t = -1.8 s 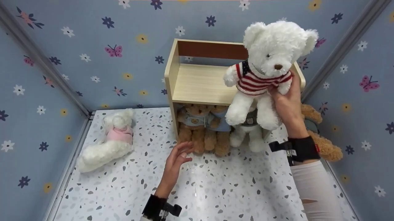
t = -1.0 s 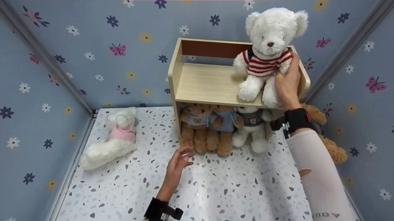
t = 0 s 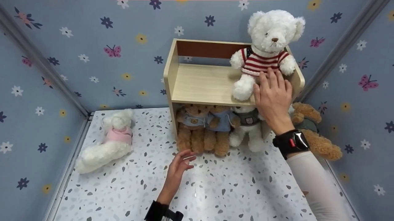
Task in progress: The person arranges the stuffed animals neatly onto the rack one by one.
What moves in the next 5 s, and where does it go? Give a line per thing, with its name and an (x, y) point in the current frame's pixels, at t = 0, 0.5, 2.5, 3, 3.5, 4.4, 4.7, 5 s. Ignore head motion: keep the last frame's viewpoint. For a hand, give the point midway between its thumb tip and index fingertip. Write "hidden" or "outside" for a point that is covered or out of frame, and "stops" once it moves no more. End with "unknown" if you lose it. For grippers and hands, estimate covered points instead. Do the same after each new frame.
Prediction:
brown teddy bear in green shirt: (310, 128) (310, 128) (310, 128) (294, 149) (291, 153) (266, 165) (243, 169) (230, 171)
left hand: (185, 152) (184, 153) (213, 160) (209, 160) (208, 160) (211, 158) (214, 161) (212, 162)
right hand: (255, 75) (270, 90) unknown

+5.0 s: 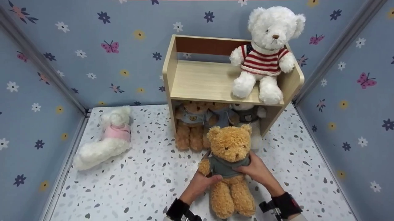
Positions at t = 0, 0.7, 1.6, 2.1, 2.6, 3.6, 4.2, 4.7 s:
brown teddy bear in green shirt: (229, 167) (218, 166) (218, 139) (222, 91) (222, 53) stops
left hand: (211, 159) (205, 163) (207, 142) (196, 102) (188, 131) (184, 146) (156, 138) (115, 127)
right hand: (232, 152) (223, 155) (225, 133) (233, 85) (234, 49) (236, 51) (243, 83) (262, 109)

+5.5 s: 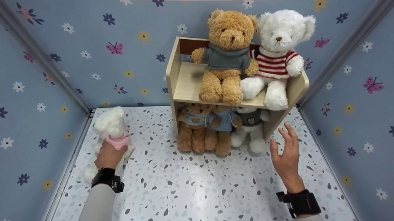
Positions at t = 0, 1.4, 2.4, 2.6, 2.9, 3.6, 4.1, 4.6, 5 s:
white teddy bear in pink shirt: (115, 141) (165, 151) (193, 160) (194, 161) (199, 165) (201, 166) (199, 160) (193, 144) (192, 117)
left hand: (113, 142) (161, 151) (189, 160) (191, 161) (191, 160) (191, 158) (188, 153) (180, 136) (179, 109)
right hand: (270, 131) (215, 143) (196, 146) (197, 146) (203, 147) (207, 150) (207, 141) (211, 137) (216, 141)

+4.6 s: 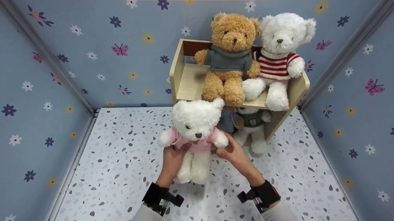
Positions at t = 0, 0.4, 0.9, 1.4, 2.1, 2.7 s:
white teddy bear in pink shirt: (195, 142) (195, 116) (201, 75) (210, 64) (205, 68) (199, 60)
left hand: (183, 135) (182, 109) (185, 69) (193, 64) (197, 76) (207, 70)
right hand: (213, 136) (218, 140) (219, 144) (219, 144) stops

